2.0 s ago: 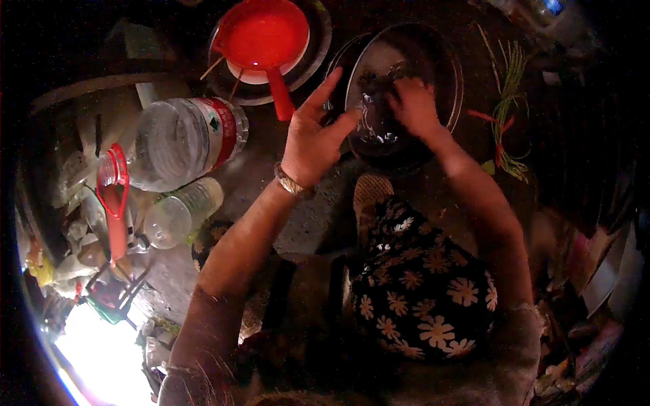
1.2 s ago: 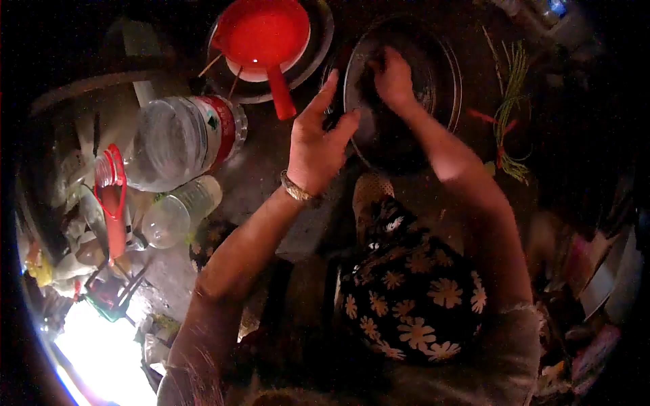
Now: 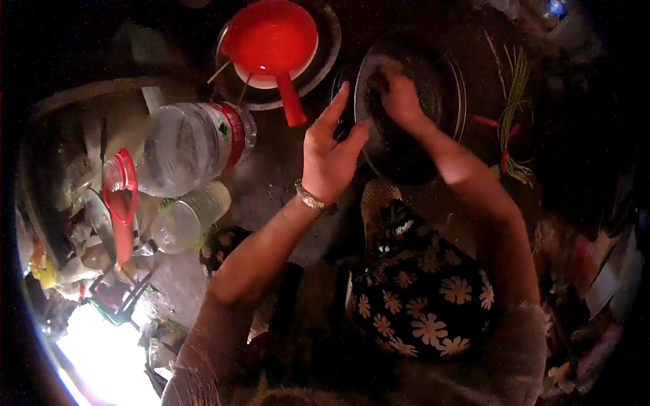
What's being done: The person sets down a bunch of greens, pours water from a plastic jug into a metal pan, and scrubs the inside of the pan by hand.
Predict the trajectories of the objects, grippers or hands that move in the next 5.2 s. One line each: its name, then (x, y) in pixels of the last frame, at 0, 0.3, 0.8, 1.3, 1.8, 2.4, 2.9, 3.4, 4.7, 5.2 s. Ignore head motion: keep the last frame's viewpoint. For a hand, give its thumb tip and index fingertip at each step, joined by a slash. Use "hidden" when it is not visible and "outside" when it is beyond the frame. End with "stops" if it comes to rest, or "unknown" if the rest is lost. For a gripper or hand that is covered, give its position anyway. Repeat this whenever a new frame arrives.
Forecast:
round metal pan: (404, 104) (411, 105) (420, 104) (417, 98) (419, 109) (419, 112) (416, 120) (411, 105) (416, 114) (423, 119)
steel wool scrubber: (379, 81) (378, 84) (376, 89) (375, 94) (385, 74) (419, 111) (379, 162) (435, 44) (373, 146) (421, 63)
left hand: (363, 128)/(346, 92) (371, 127)/(356, 88) (371, 128)/(356, 90) (372, 127)/(355, 91) (375, 131)/(360, 95) (375, 133)/(364, 96) (369, 128)/(358, 97) (372, 121)/(358, 88) (372, 124)/(360, 95) (371, 131)/(365, 109)
right hand: (375, 101)/(372, 89) (380, 87)/(379, 78) (378, 106)/(374, 91) (378, 103)/(375, 89) (386, 76)/(382, 65) (424, 113)/(419, 98) (381, 164)/(373, 150) (435, 46)/(431, 28) (373, 153)/(371, 134) (428, 48)/(411, 42)

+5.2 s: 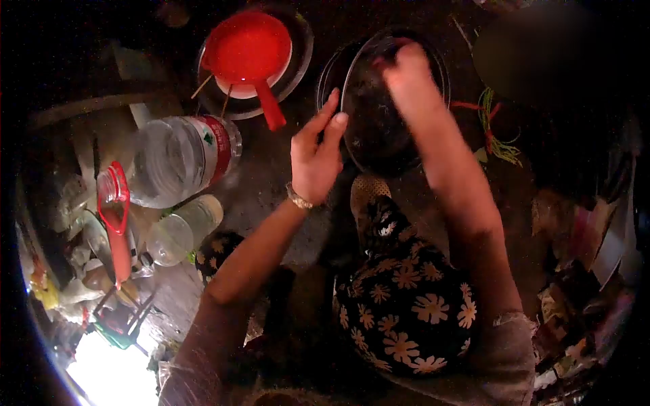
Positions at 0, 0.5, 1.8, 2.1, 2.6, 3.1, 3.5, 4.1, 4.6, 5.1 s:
round metal pan: (390, 99) (384, 90) (408, 84) (415, 86) (402, 107) (398, 103) stops
steel wool scrubber: (387, 53) (383, 146) (379, 43) hidden hidden hidden hidden hidden hidden hidden
large clear plastic jug with red handle and label: (175, 161) (175, 161) (175, 161) (175, 161) (175, 161) (175, 161) (175, 161) (177, 157) (199, 163) (265, 124)
left hand: (344, 120)/(337, 101) (326, 99)/(320, 87) (334, 93)/(354, 101) (352, 106)/(367, 111) (359, 126)/(353, 101) (254, 186)/(248, 161) (169, 222)/(146, 214) (168, 210)/(123, 193) (159, 199)/(153, 185) (188, 150)/(203, 141)
right hand: (392, 37)/(376, 34) (374, 174)/(367, 153) (382, 68)/(379, 52) (413, 115)/(416, 101) (412, 172)/(399, 155) (362, 129)/(359, 113) (319, 92)/(309, 75) (105, 196)/(94, 162) (175, 187)/(162, 164) (304, 105)/(305, 90)

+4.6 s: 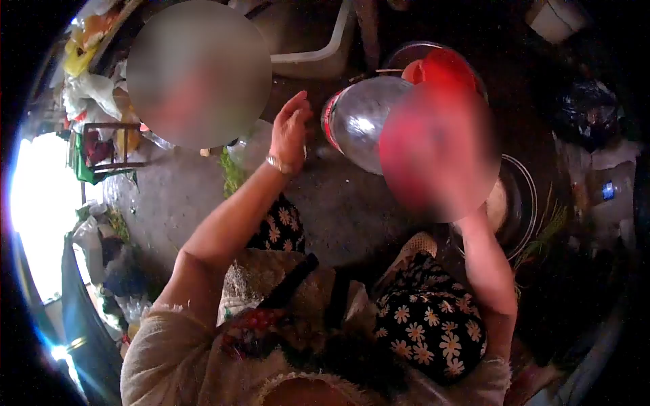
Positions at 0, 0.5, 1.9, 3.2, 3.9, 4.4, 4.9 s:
large clear plastic jug with red handle and label: (378, 126) (406, 142) (379, 151) (400, 146) (336, 103) (323, 111) (323, 111)
left hand: (308, 109)/(305, 93) (340, 99)/(356, 106) (320, 92)/(329, 96) (345, 108)/(345, 106) (341, 78)/(344, 53) (498, 195)/(499, 177) (490, 163)/(504, 180)
right hand: (421, 140)/(434, 119) (495, 178)/(494, 168) (484, 182)/(475, 180) (483, 173)/(497, 164) (491, 194)/(500, 181) (501, 202)/(499, 199) (516, 192)/(507, 179)

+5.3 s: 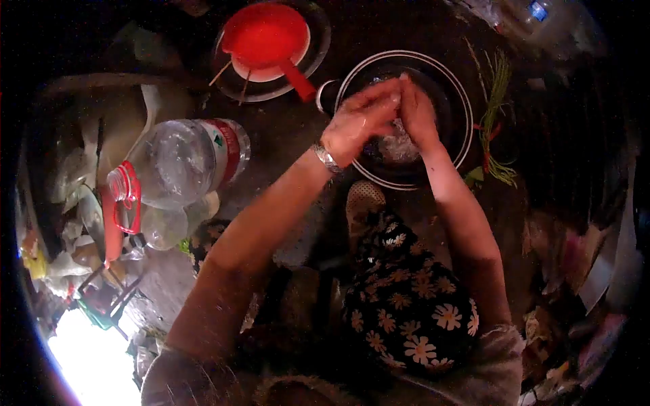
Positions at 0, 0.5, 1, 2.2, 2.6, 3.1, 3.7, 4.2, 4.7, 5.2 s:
round metal pan: (403, 120) (403, 120) (405, 116) (409, 115) (414, 114) (410, 118) (411, 120) (408, 117) (413, 112) (416, 115)
steel wool scrubber: (376, 117) (390, 108) (370, 67) (452, 149) (433, 137) (411, 126) (408, 135) hidden hidden hidden
left hand: (379, 90)/(395, 85) (335, 99)/(333, 88) (339, 119)/(344, 118) (348, 88)/(351, 81) (358, 97)/(364, 91) (350, 109)/(351, 101) (351, 108)/(354, 98) (356, 95)/(359, 85) (357, 108)/(358, 99) (362, 121)/(364, 108)
right hand: (395, 89)/(393, 79) (387, 114)/(392, 97) (369, 56)/(377, 52) (455, 150)/(459, 128) (417, 61)/(410, 37) (420, 140)/(424, 121) (419, 153)/(409, 148) (437, 164)/(437, 149) (402, 55)/(417, 51) (395, 104)/(399, 95)

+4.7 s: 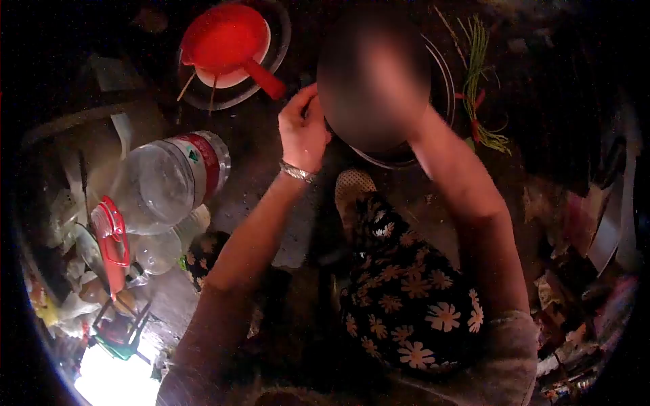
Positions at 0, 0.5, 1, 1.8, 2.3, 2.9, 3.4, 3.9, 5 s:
round metal pan: (385, 91) (388, 93) (386, 95) (380, 99) (383, 96) (381, 87) (372, 87) stops
steel wool scrubber: hidden hidden (378, 71) (346, 129) (388, 136) (393, 35) hidden hidden hidden
left hand: (323, 97)/(324, 87) (331, 110)/(332, 95) (317, 108)/(322, 97) (308, 106)/(311, 96) (315, 93)/(317, 82) (319, 102)/(322, 92) (309, 94)/(311, 81) (316, 89)/(321, 76) (302, 103)/(300, 89)
right hand: (367, 34)/(383, 28) (368, 85)/(371, 76) (378, 82)/(376, 63) (360, 134)/(345, 125) (398, 141)/(390, 126) (405, 21)/(395, 17) (415, 127)/(400, 114) (401, 97)/(392, 79) (348, 127)/(346, 105)

